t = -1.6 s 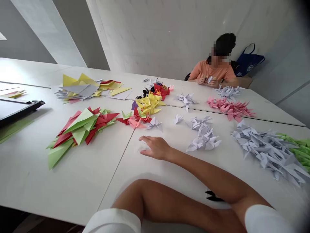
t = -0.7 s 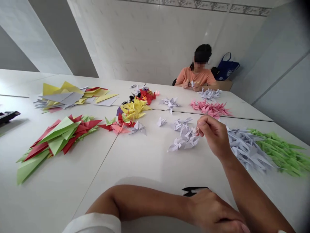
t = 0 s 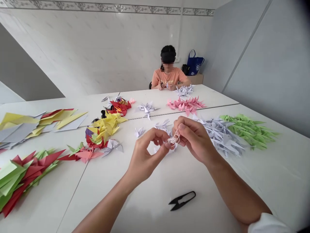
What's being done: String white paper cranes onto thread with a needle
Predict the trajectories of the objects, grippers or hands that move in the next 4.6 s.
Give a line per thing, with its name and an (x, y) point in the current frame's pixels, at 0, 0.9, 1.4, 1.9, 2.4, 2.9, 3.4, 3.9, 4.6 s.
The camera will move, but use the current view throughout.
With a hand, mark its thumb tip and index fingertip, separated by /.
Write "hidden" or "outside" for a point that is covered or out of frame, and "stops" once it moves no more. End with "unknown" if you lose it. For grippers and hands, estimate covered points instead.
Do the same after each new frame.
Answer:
white thread: (173, 140) (159, 135) (164, 131) (181, 140) (172, 135) (182, 130) (184, 126) (183, 133) (249, 98)
left hand: (169, 141)/(168, 143) (157, 135)/(157, 141) (150, 134)/(148, 140) (128, 137)/(131, 137) (163, 144)/(161, 159) (145, 147)/(142, 159) (129, 144)/(127, 152) (163, 153)/(168, 174) (88, 130)/(92, 136)
right hand: (178, 125)/(180, 138) (162, 144)/(160, 140) (177, 125)/(178, 132) (211, 104)/(208, 113) (182, 126)/(183, 133) (263, 91)/(258, 101) (300, 89)/(284, 97) (199, 115)/(199, 121) (258, 92)/(256, 97)

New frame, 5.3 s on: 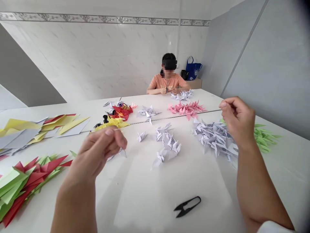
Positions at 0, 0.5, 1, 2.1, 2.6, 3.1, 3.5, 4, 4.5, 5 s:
white thread: (170, 122) (58, 156) (142, 130) (164, 146) (160, 166) (159, 158) (157, 164) (158, 168) (157, 169) (158, 171)
left hand: (114, 129)/(121, 145) (28, 123)/(28, 138) (83, 137)/(68, 102) (164, 144)/(162, 152) (170, 143)/(168, 151) (166, 144)/(163, 154) (161, 142)/(158, 151) (163, 144)/(161, 155) stops
right hand: (222, 104)/(221, 110) (204, 116)/(208, 122) (189, 134)/(189, 138) (168, 143)/(173, 146) (166, 144)/(172, 149) (168, 144)/(172, 149) (170, 141)/(170, 140) (167, 146)/(168, 146) (167, 145)/(171, 149) (170, 145)/(173, 147)

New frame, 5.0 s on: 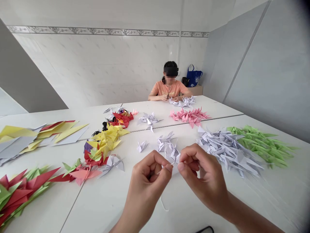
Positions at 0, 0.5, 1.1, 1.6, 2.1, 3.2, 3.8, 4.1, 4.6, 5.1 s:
white thread: (163, 201) (163, 202) (165, 199) (167, 201) (168, 201) (167, 201) (165, 203) (166, 205) stops
sewing needle: (173, 164) (172, 164) hidden hidden hidden (180, 167) (173, 168) (175, 169) (185, 164) (179, 168)
right hand: (177, 164)/(181, 168) (176, 165)/(174, 168) (180, 165)/(179, 170) (178, 166)/(176, 172) (179, 170)/(177, 171) (180, 168)/(181, 168) (178, 169)/(179, 167) (175, 174)/(180, 175) (186, 165)/(189, 174) (183, 168)/(187, 172)

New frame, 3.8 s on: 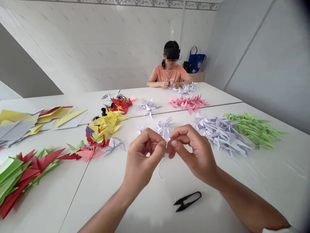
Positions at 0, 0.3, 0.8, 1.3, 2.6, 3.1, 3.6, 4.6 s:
sewing needle: (168, 144) (169, 144) (178, 139) (173, 143) (170, 146) stops
right hand: (172, 145)/(173, 142) (169, 148)/(173, 149) (179, 140)/(181, 147) (177, 143)/(179, 145) (172, 150)/(174, 152) (172, 150)/(173, 151) (172, 150)/(173, 152) (171, 152)/(172, 152)

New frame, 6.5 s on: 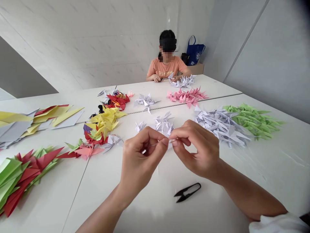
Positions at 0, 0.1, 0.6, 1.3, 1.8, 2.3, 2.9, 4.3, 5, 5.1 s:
black thread snips: (187, 192) (187, 192) (187, 192) (187, 192) (187, 192) (187, 192) (187, 192) (184, 195) (177, 148) (176, 146)
white thread: (158, 169) (158, 169) (156, 145) (158, 148) (153, 147) (159, 170) (159, 170) (157, 169) (158, 173) (156, 173)
sewing needle: (174, 140) (175, 139) (173, 139) (170, 140) (168, 141) (167, 143) (176, 137) hidden hidden hidden
left hand: (164, 139)/(163, 148) (164, 138)/(163, 149) (162, 141)/(162, 150) (165, 141)/(165, 147) (157, 141)/(157, 149) (160, 141)/(158, 149) (161, 141)/(159, 150) (160, 136)/(155, 147) (158, 139)/(151, 151) (157, 139)/(150, 151)
right hand: (176, 138)/(171, 144) (173, 141)/(169, 141) (174, 139)/(172, 144) (174, 139)/(172, 147) (169, 144)/(170, 146) (169, 144)/(172, 147) (176, 137)/(179, 144) (186, 202)/(181, 185) (177, 153)/(175, 144) (172, 153)/(172, 142)

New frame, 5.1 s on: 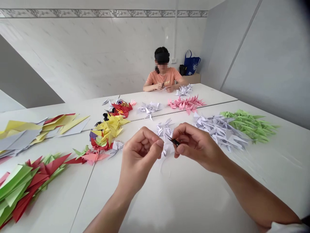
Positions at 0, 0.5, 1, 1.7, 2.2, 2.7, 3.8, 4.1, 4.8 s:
black thread snips: (177, 144) (176, 144) (176, 144) (176, 158) (158, 204) (163, 188) stops
white thread: (161, 166) (163, 164) (163, 164) (158, 154) (154, 152) (158, 156) (159, 159) stops
left hand: (162, 139)/(156, 149) (166, 139)/(161, 149) (165, 140)/(161, 149) (155, 134)/(150, 142) (152, 133)/(150, 140) (155, 135)/(152, 144) (160, 139)/(158, 148) stops
right hand: (174, 149)/(174, 142) (174, 151)/(176, 146) (174, 151)/(176, 143) (173, 164)/(174, 159) (159, 210)/(159, 197) (164, 141)/(165, 143) (162, 149)/(166, 149) stops

